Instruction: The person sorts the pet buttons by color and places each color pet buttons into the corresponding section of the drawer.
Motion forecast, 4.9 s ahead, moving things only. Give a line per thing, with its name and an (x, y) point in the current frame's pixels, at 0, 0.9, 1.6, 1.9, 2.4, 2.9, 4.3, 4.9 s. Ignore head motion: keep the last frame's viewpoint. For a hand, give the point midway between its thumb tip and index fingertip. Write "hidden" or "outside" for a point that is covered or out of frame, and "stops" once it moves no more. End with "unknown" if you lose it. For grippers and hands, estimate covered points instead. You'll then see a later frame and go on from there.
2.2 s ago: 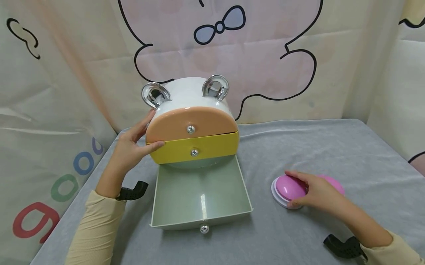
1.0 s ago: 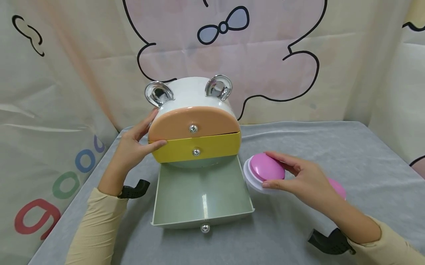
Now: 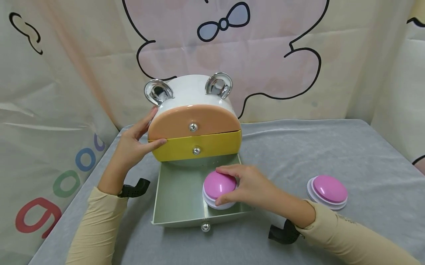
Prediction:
pink pet button: (219, 189) (220, 199) (212, 202) stops
pink pet button: (327, 192) (327, 192) (327, 192) (327, 192) (327, 192) (330, 192) (242, 168) (225, 173)
right hand: (219, 188) (218, 201) (266, 182) (314, 175) (338, 182) (335, 189) (245, 170) (227, 175)

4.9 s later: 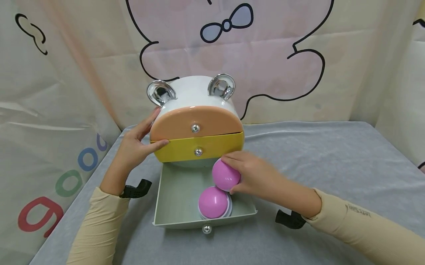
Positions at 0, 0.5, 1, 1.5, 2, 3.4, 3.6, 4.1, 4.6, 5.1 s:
pink pet button: (227, 174) (223, 177) (224, 177) (219, 171) stops
green drawer: (204, 197) (204, 197) (204, 197) (204, 197) (204, 197) (202, 188) (202, 187) (202, 184) (202, 180) (202, 177)
right hand: (229, 177) (225, 180) (225, 179) (218, 242) (215, 243) (205, 217) (204, 213) (204, 208) (203, 201) (204, 194)

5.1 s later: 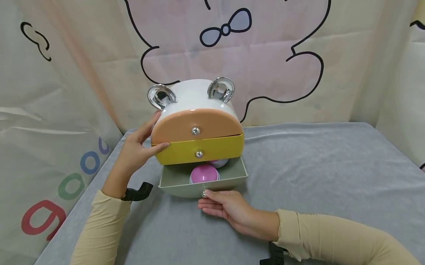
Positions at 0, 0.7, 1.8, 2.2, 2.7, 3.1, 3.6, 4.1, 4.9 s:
green drawer: (203, 179) (202, 176) (203, 174) (203, 172) (203, 172) (203, 171) stops
right hand: (205, 195) (204, 191) (205, 185) (205, 184) (204, 182) (204, 180) (203, 178) stops

